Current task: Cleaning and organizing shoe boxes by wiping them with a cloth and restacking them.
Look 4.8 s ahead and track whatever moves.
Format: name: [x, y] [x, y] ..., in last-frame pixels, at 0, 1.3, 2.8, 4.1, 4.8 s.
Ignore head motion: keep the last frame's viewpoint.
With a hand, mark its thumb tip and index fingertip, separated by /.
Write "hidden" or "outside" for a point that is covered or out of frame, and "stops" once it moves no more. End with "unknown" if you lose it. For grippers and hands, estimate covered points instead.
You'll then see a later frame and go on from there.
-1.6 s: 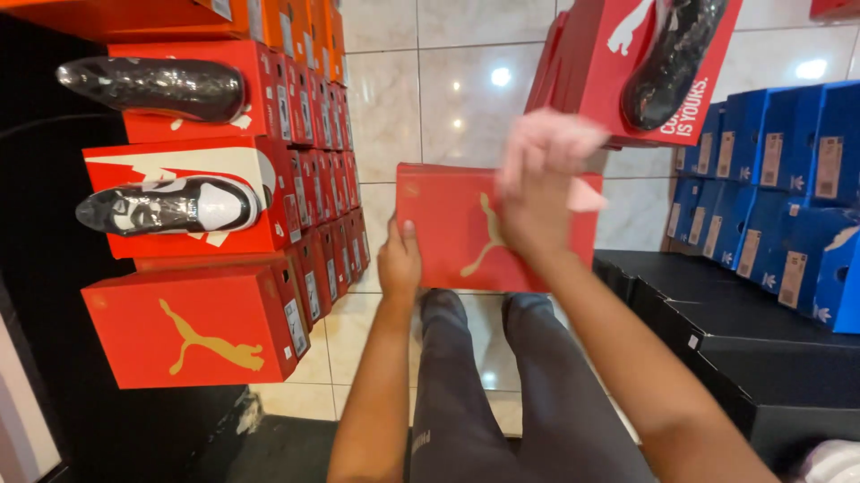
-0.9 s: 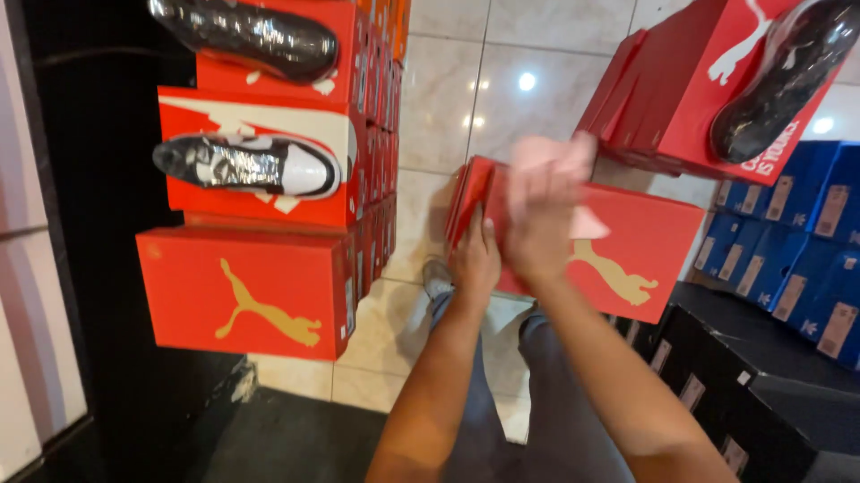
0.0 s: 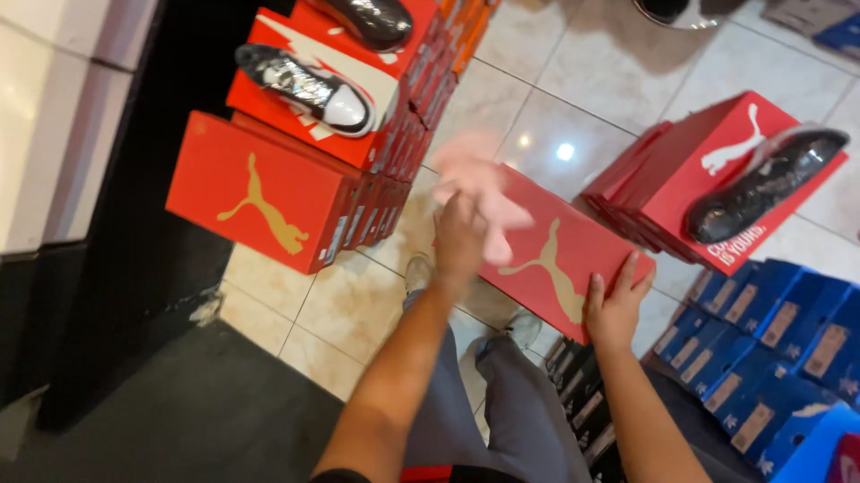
pink cloth: [477, 188] [645, 209] [486, 290] [449, 315] [720, 428]
red shoe box with gold Puma logo: [554, 255] [552, 239] [553, 248] [530, 311] [565, 279]
left hand: [485, 222]/[472, 193] [499, 224]/[482, 193] [500, 228]/[481, 193] [394, 314]/[405, 293] [465, 264]/[467, 239]
right hand: [594, 277]/[633, 252] [578, 243]/[601, 208] [489, 282]/[494, 285] [454, 370]/[435, 345] [755, 413]/[734, 406]

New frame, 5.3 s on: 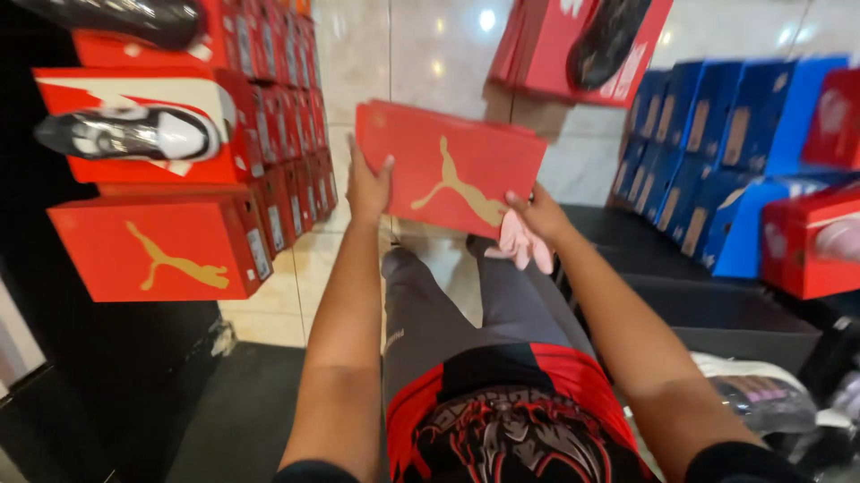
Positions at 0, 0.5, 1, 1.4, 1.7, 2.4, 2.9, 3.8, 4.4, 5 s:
pink cloth: [521, 241] [511, 277] [443, 320] [439, 253] [432, 257] [487, 138] [450, 131] [517, 116] [496, 226] [365, 218]
red shoe box with gold Puma logo: [450, 172] [390, 221] [355, 277] [368, 222] [365, 219] [306, 171] stops
red shoe box with white Puma logo: hidden [498, 143] [498, 143] [498, 143] [498, 143] [439, 165] [446, 155] [438, 149] [441, 150] [414, 142]
left hand: [389, 160]/[349, 135] [366, 195]/[337, 174] [349, 283]/[332, 278] [346, 225]/[332, 221] [343, 225]/[323, 223] [381, 161]/[356, 149] [383, 144]/[356, 134] [385, 145]/[358, 122] [385, 148]/[357, 128] [355, 228]/[360, 224]
right hand: [512, 198]/[514, 185] [504, 240]/[502, 222] [425, 294]/[430, 282] [427, 232]/[436, 219] [420, 241]/[434, 228] [461, 179]/[476, 145] [442, 165]/[440, 141] [501, 140]/[507, 123] [502, 219]/[502, 213] [383, 218]/[369, 220]

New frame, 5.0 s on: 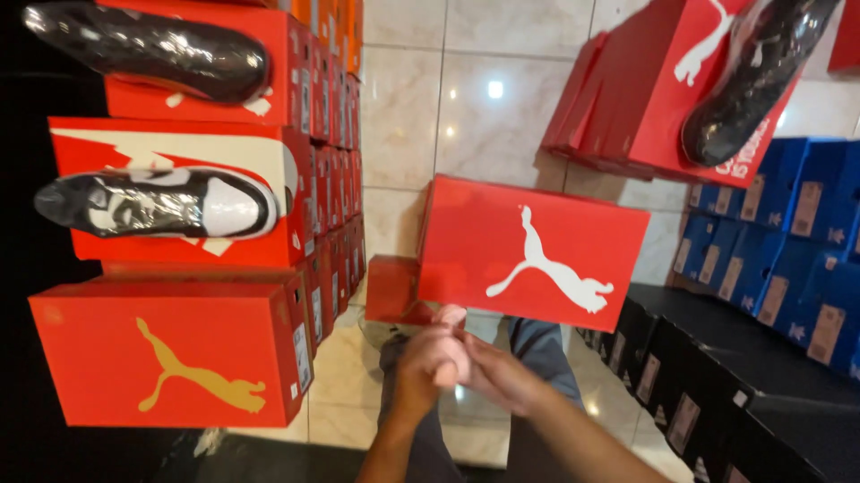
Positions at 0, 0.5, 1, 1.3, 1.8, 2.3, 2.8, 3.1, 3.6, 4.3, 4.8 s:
pink cloth: [450, 342] [416, 186] [402, 250] [403, 224] [413, 351] [496, 336] [582, 348] [469, 394] [640, 409] [614, 379] outside
red shoe box with white Puma logo: [532, 252] [527, 244] [536, 234] [546, 235] [527, 290] [516, 295] [518, 297] [529, 302] [553, 262] [542, 325] outside
left hand: [456, 374]/[451, 357] [419, 190]/[429, 194] [401, 248]/[414, 259] [402, 227]/[405, 223] [440, 382]/[446, 360] [391, 358]/[398, 354] [407, 357]/[415, 356] [407, 356]/[416, 361] [408, 269]/[418, 282] [430, 305]/[419, 294] outside
right hand: [469, 338]/[442, 334] [526, 301]/[545, 233] [550, 261]/[594, 221] [649, 246]/[661, 229] [550, 409]/[553, 339] [473, 370]/[482, 326] [557, 380]/[559, 331] [476, 402]/[461, 405] [638, 387]/[634, 375] [607, 363]/[599, 350] outside

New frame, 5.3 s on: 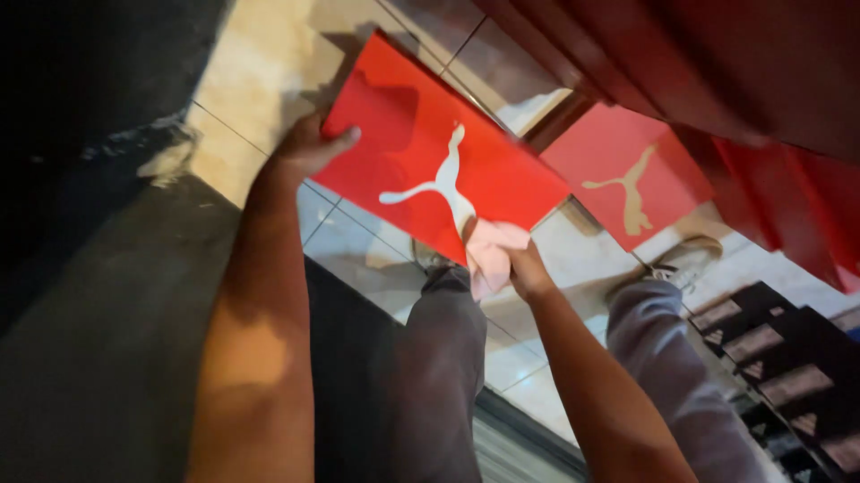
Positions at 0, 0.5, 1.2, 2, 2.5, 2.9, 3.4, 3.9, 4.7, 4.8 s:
pink cloth: [492, 254] [481, 228] [486, 215] [523, 270] [529, 259] [497, 233] [770, 207] [804, 224] [765, 140] [744, 111]
red shoe box with white Puma logo: [437, 154] [441, 136] [436, 131] [440, 122] [455, 113] [467, 163] stops
red shoe box with white Puma logo: [819, 174] [819, 174] [819, 174] [819, 174] [819, 174] [819, 174] [749, 190] [712, 199] [742, 201] [748, 205]
left hand: [358, 136]/[349, 120] [371, 115]/[369, 100] [416, 150]/[381, 143] [434, 154]/[398, 147] [427, 148]/[396, 138] [426, 286]/[411, 272] [664, 200]/[656, 171] [675, 153]/[667, 123] [690, 159]/[684, 130] [689, 160]/[680, 132]
right hand: [495, 247]/[487, 228] [489, 220]/[480, 214] [494, 215]/[516, 184] [533, 274]/[560, 234] [541, 268]/[563, 226] [504, 240]/[517, 218] [809, 232]/outside [769, 235]/[791, 206] [758, 95]/[741, 122] [749, 70]/[725, 97]

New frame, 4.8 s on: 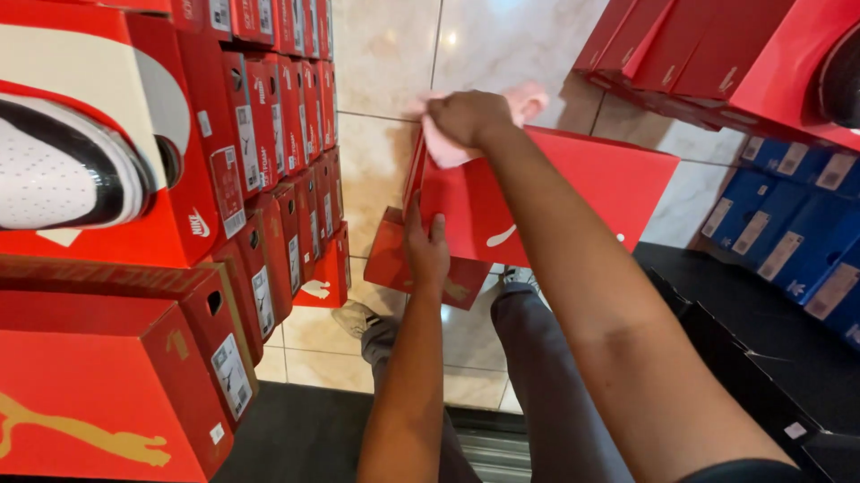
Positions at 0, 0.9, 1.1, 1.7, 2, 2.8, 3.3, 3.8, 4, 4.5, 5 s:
pink cloth: [470, 127] [654, 159] [643, 198] [460, 278] [450, 304] [409, 209] [435, 210] [524, 379] [528, 333] [479, 344] [461, 346]
red shoe box with white Puma logo: [544, 196] [548, 190] [540, 193] [540, 201] [541, 200] [535, 194] [562, 222] [523, 284] [523, 284] [523, 262] [533, 271]
left hand: [442, 215]/[419, 194] [446, 202]/[425, 179] [444, 203]/[424, 178] [442, 221]/[412, 200] [457, 307]/[439, 281] [406, 190]/[413, 190] [389, 225]/[404, 217] [493, 377]/[506, 356] [416, 341]/[413, 321] [399, 324]/[411, 314] [401, 328]/[406, 315]
right hand: [433, 106]/[454, 118] [669, 141]/[658, 129] [670, 192]/[654, 183] [481, 247]/[458, 234] [462, 316]/[450, 307] [533, 256]/[594, 199] [729, 327]/[716, 280] [504, 396]/[533, 329] [509, 348]/[534, 304] [479, 360]/[465, 338] [483, 350]/[468, 340]

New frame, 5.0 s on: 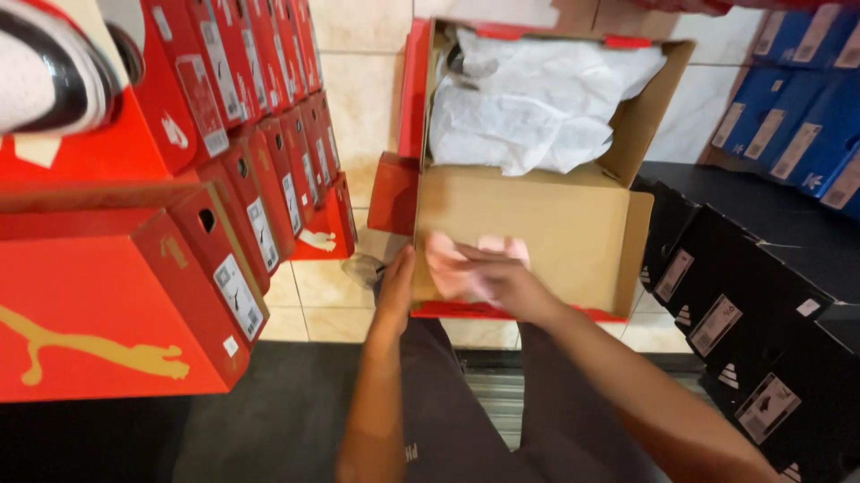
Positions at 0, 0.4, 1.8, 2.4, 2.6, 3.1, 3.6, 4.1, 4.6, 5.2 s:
pink cloth: [470, 266] [684, 323] [500, 93] [634, 120] [600, 185] [424, 292] [271, 241] [294, 217] [487, 183] [528, 101]
red shoe box with white Puma logo: [540, 161] [554, 140] [573, 58] [542, 96] [515, 172] [334, 316] [173, 274] [167, 251] [236, 237] [315, 220]
left hand: [409, 246]/[413, 240] [389, 172]/[396, 169] [454, 77]/[438, 41] [450, 99]/[435, 67] [425, 171]/[407, 140] [256, 338]/[240, 321] [106, 295]/[86, 286] [150, 304]/[144, 298] [336, 297]/[340, 297] [429, 107]/[402, 78]
right hand: [492, 268]/[477, 258] [613, 290]/[593, 287] [569, 85]/[538, 80] [632, 132]/[651, 121] [602, 198]/[616, 187] [426, 298]/[443, 278] [289, 260]/[294, 254] [319, 230]/[322, 220] [493, 215]/[497, 195] [489, 131]/[490, 98]

